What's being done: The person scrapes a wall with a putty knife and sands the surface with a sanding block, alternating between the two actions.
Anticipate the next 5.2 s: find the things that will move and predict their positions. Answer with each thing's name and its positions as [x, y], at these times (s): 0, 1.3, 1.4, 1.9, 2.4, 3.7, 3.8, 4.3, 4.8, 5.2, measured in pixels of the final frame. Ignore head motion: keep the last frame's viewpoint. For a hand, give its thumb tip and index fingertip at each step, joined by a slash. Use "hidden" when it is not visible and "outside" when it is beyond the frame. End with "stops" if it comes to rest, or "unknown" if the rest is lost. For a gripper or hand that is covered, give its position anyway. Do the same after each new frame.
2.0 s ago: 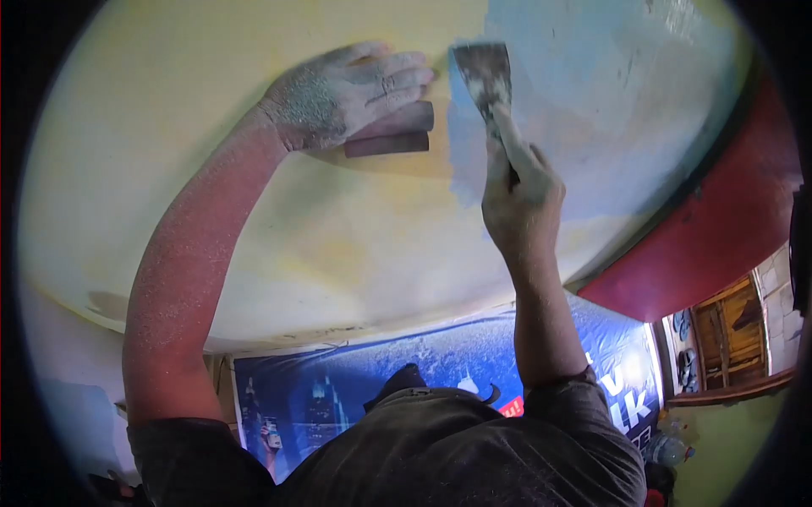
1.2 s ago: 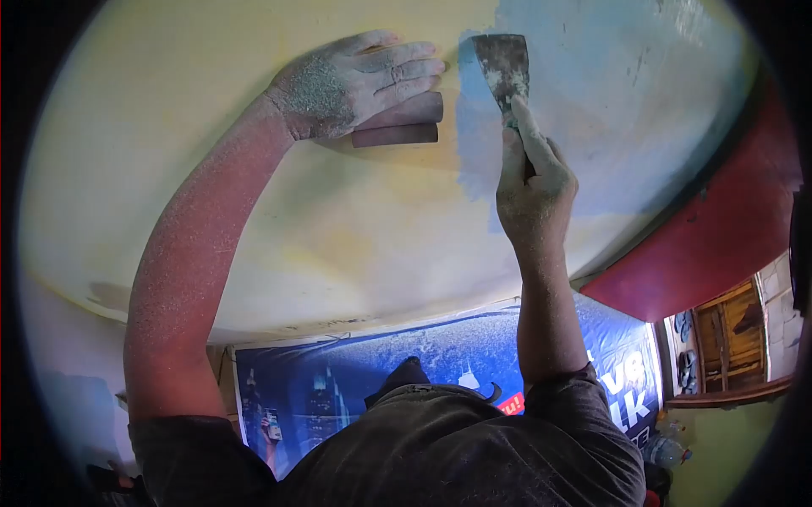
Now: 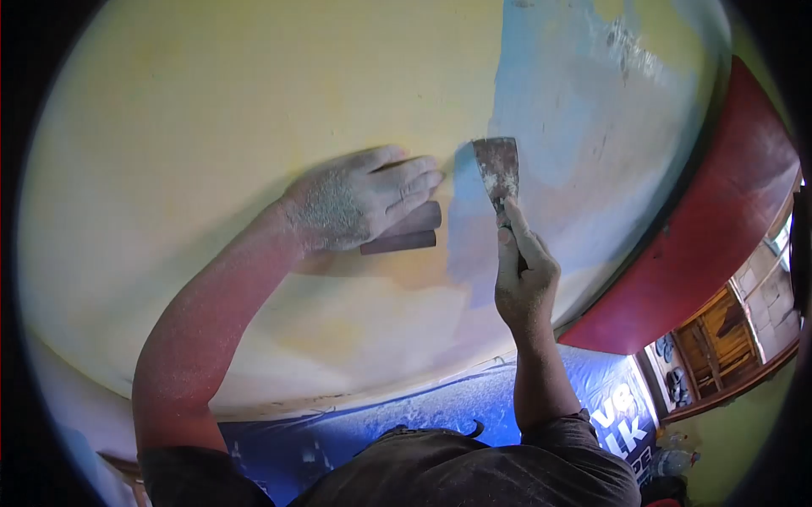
metal putty knife: [501, 181] [494, 188] [495, 175] [490, 196] [491, 177] [492, 166] [491, 174] [494, 178] [493, 188] [496, 174]
right hand: [508, 234]/[511, 200] [502, 242]/[508, 214] [505, 230]/[511, 201] [498, 247]/[503, 220] [499, 233]/[508, 202] [501, 227]/[508, 197] [501, 225]/[507, 196] [503, 237]/[509, 208] [503, 238]/[509, 210] [505, 232]/[510, 203]

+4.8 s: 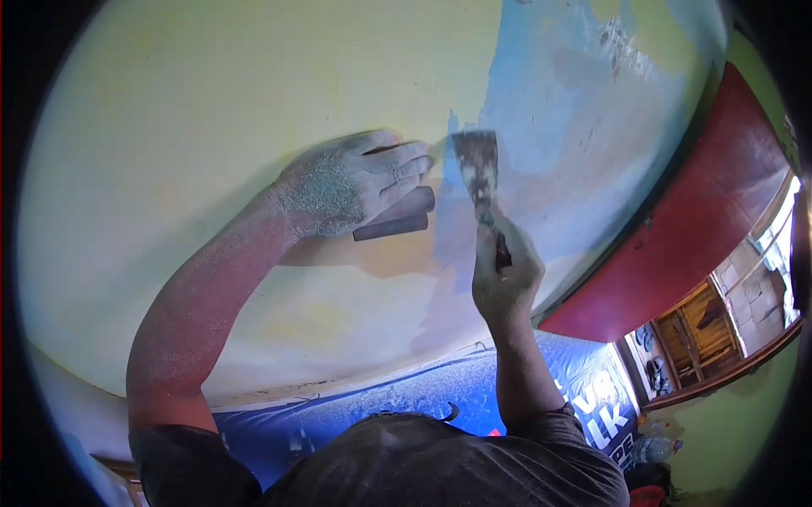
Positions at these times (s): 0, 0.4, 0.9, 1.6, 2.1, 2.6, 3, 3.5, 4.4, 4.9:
metal putty knife: [480, 177] [483, 164] [485, 177] [489, 176] [492, 156] [494, 170] [494, 171] [503, 152] [508, 156] [508, 157]
right hand: [489, 227]/[494, 199] [490, 221]/[496, 192] [492, 229]/[497, 203] [496, 226]/[502, 199] [499, 211]/[505, 182] [500, 222]/[506, 195] [499, 221]/[507, 193] [510, 210]/[517, 182] [518, 210]/[524, 187] [517, 207]/[523, 184]

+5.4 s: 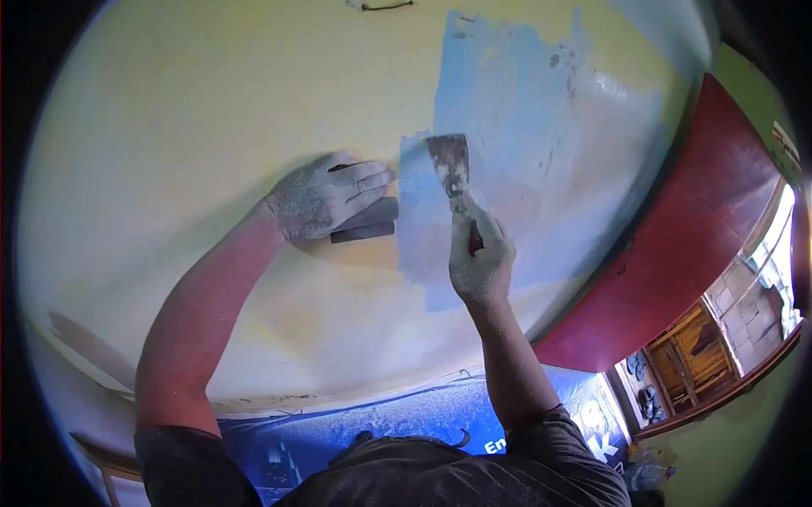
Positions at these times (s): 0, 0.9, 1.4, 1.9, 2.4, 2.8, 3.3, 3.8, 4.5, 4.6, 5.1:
metal putty knife: [453, 175] [494, 278] [505, 349] [497, 349] [494, 345] [488, 334] [490, 205] [462, 180] [455, 161] [457, 147] [457, 156]
folded sandpaper: [368, 221] [436, 112] [445, 227] [494, 140] [451, 242] [404, 321] [263, 282] [265, 287] stops
left hand: [364, 207]/[384, 187] [418, 105]/[453, 79] [439, 220]/[459, 197] [482, 128]/[505, 108] [441, 231]/[462, 206] [391, 317]/[402, 290] [258, 278]/[243, 252] [256, 283]/[243, 262] stops
right hand: [463, 218]/[464, 198] [503, 309]/[504, 294] [510, 374]/[512, 363] [507, 374]/[507, 363] [503, 374]/[506, 360] [497, 368]/[503, 348] [482, 259]/[492, 231] [470, 228]/[471, 202] [461, 212]/[462, 182] [462, 201]/[465, 170] [463, 201]/[465, 173]

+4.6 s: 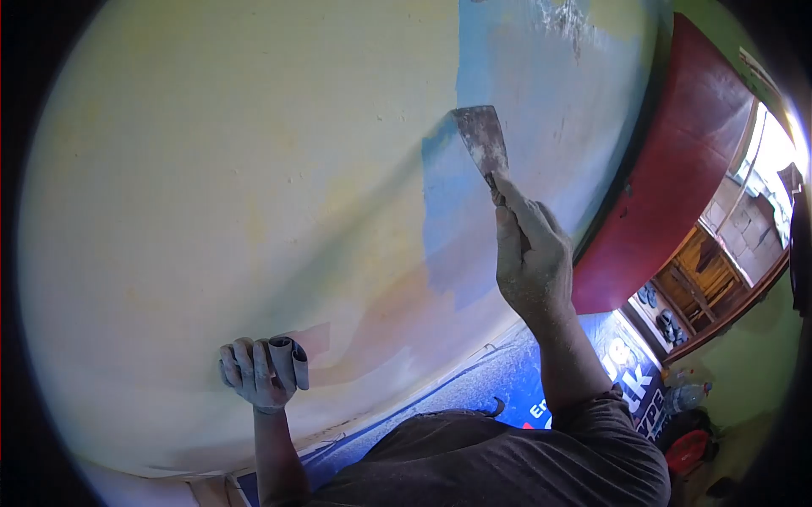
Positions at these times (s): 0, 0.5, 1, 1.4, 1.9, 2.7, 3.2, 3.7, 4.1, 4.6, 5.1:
metal putty knife: [486, 151] [490, 164] [488, 143] [485, 170] [480, 167] [472, 181] [475, 169] [477, 179] [468, 196] [463, 197] [462, 185]
folded sandpaper: [288, 361] [289, 362] [288, 361] [352, 363] [439, 248] [264, 13] [250, 13] [201, 256] [203, 251] [332, 328] [329, 327]
left hand: [277, 359]/[255, 342] [280, 357]/[251, 343] [278, 358]/[254, 342] [349, 354]/[328, 335] [421, 230]/[449, 189] outside outside [188, 240]/[150, 209] [190, 235]/[151, 206] [325, 317]/[286, 305] [321, 316]/[291, 305]
right hand: [507, 216]/[503, 179] [510, 217]/[505, 182] [509, 206]/[505, 167] [508, 233]/[511, 186] [504, 230]/[495, 187] [494, 238]/[485, 200] [493, 229]/[484, 191] [495, 237]/[484, 203] [485, 247]/[475, 213] [480, 250]/[470, 213] [478, 246]/[469, 205]

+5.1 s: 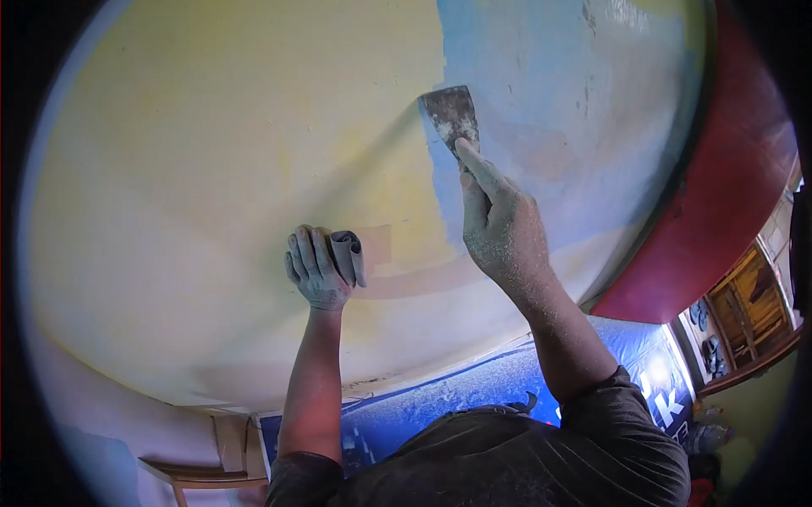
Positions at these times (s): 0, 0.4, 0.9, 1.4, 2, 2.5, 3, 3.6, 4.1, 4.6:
metal putty knife: [455, 127] [457, 141] [450, 122] [457, 137] [462, 123] [465, 131] [457, 117] [455, 109] [468, 133] [471, 131]
right hand: [471, 184]/[464, 146] [470, 192]/[461, 153] [466, 178]/[458, 139] [471, 183]/[462, 149] [475, 175]/[467, 140] [480, 186]/[471, 150] [470, 169]/[466, 136] [470, 159]/[467, 132] [482, 176]/[481, 152] [489, 176]/[486, 152]

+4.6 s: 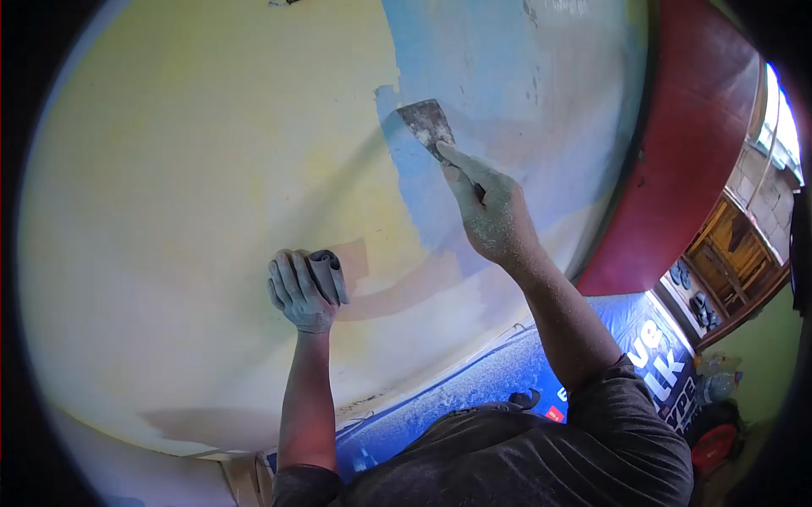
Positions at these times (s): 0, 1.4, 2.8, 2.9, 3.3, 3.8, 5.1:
metal putty knife: [431, 131] [429, 108] [432, 96] [436, 106] [423, 113] [420, 117] [413, 113]
right hand: [455, 171]/[449, 149] [448, 147]/[444, 126] [454, 137]/[443, 117] [455, 144]/[444, 118] [444, 155]/[434, 129] [439, 162]/[429, 135] [433, 159]/[424, 133]

